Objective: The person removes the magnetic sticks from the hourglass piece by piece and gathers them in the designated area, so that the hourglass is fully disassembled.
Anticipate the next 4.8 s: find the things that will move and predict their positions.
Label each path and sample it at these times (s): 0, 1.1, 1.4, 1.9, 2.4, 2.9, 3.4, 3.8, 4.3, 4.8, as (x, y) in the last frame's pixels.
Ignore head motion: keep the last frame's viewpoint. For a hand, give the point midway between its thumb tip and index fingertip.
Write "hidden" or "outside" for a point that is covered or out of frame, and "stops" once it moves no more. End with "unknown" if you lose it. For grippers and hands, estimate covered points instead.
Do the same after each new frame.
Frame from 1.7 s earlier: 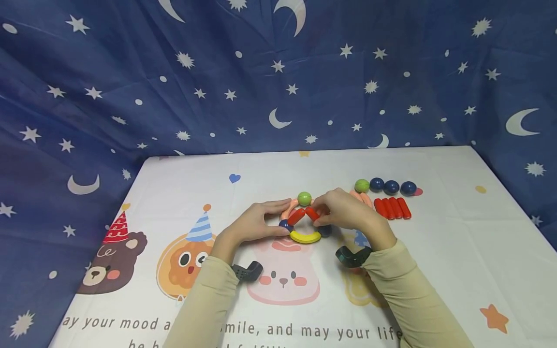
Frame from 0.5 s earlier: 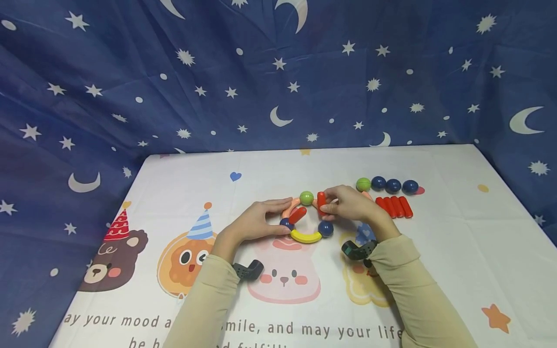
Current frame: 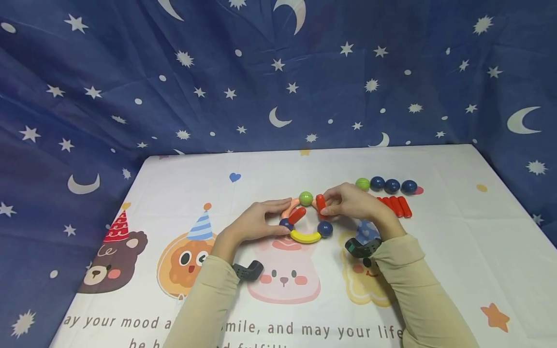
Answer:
red magnetic stick: (321, 205) (419, 206) stops
red magnetic stick: (298, 216) (298, 216) (298, 216) (298, 216) (298, 216) (297, 215) (298, 213) (296, 216) (325, 197) (402, 183)
right hand: (319, 209) (417, 203) (412, 206) (411, 192) (301, 212) (292, 221) (292, 217) (289, 220) (321, 198) (394, 182)

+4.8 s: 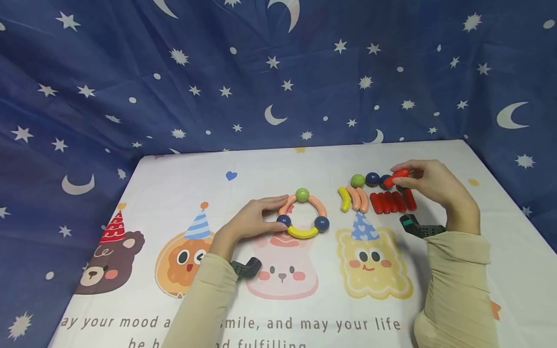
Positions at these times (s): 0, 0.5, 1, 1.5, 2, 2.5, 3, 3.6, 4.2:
red magnetic stick: (410, 199) (410, 199) (410, 199) (410, 199) (410, 199) hidden hidden (407, 184) (409, 185)
red magnetic stick: (396, 178) (429, 191) (427, 198) (416, 202) (418, 204) (418, 204) hidden hidden hidden
dark blue ball: (403, 183) (403, 183) (403, 183) (403, 183) (403, 183) (401, 182) (401, 182) (396, 181) (387, 186)
dark blue ball: (386, 181) (386, 181) (386, 181) (386, 181) (386, 181) (386, 181) (386, 181) (376, 184) (368, 187)
dark blue ball: (372, 179) (372, 179) (372, 179) (372, 179) (372, 179) (372, 179) (372, 179) (362, 172) (357, 163)
right hand: (389, 178) (424, 191) (424, 189) (414, 193) (403, 180) (399, 183) (400, 180) (400, 180) (399, 185)

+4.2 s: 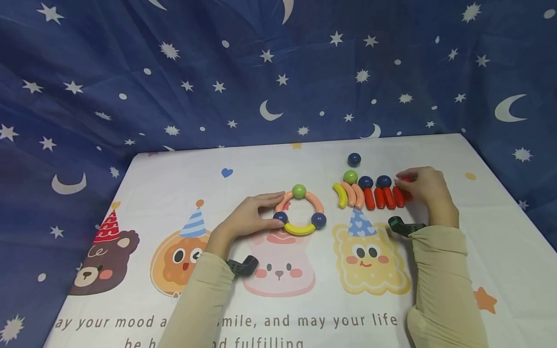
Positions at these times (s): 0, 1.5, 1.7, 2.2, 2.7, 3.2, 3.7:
right hand: (396, 180) (379, 183) (379, 182) (378, 174) (378, 170) (379, 175) (427, 237)

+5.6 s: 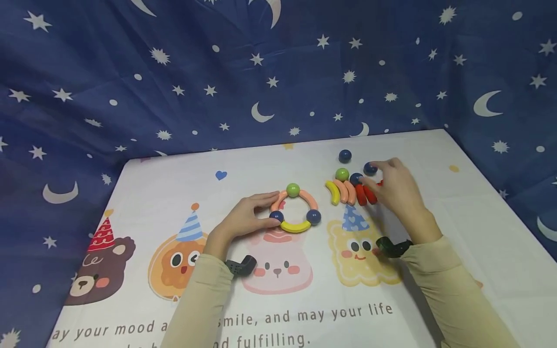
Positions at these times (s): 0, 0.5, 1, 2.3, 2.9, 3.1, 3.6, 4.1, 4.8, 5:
yellow curved magnetic stick: (295, 227) (290, 227) (289, 231) (325, 190) (324, 189) (327, 188) (324, 190) (326, 186) (324, 192) (324, 191)
right hand: (351, 179) (284, 230) (282, 230) (322, 182) (322, 175) (322, 176) (320, 183) (320, 183) (321, 188) (318, 189)

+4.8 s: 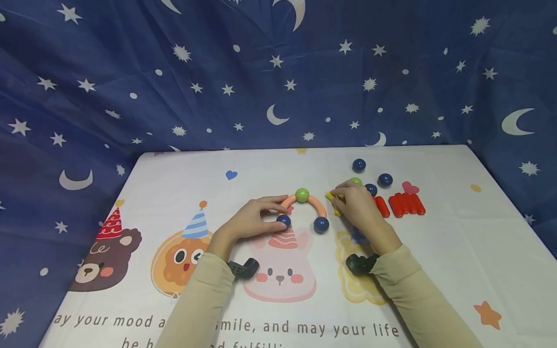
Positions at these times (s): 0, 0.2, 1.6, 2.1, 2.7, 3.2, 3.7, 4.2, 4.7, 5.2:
dark blue ball: (320, 224) (320, 224) (349, 194) (380, 180) (379, 185) stops
pink curved magnetic stick: (318, 204) (318, 204) (318, 204) (318, 204) (318, 204) (318, 204) (313, 201) (312, 203) (319, 201) (407, 183)
right hand: (332, 196) (329, 197) (346, 196) (380, 180) (379, 185) (377, 178) (311, 206) (310, 203) (315, 197) (391, 176)

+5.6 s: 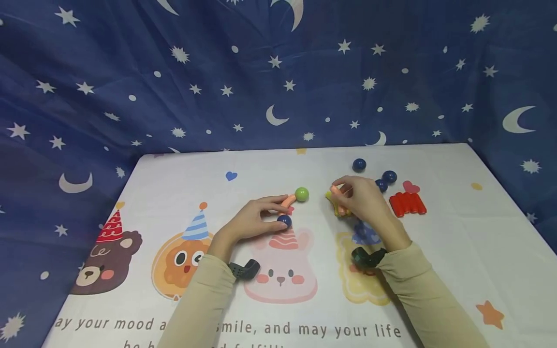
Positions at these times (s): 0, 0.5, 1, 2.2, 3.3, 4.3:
pink curved magnetic stick: (339, 194) (329, 203) (328, 205) hidden (328, 206) (328, 206)
green ball: (301, 194) (301, 194) (301, 194) (303, 196) (344, 167) (364, 176)
right hand: (333, 190) (323, 196) (321, 196) (298, 196) (341, 167) (363, 174)

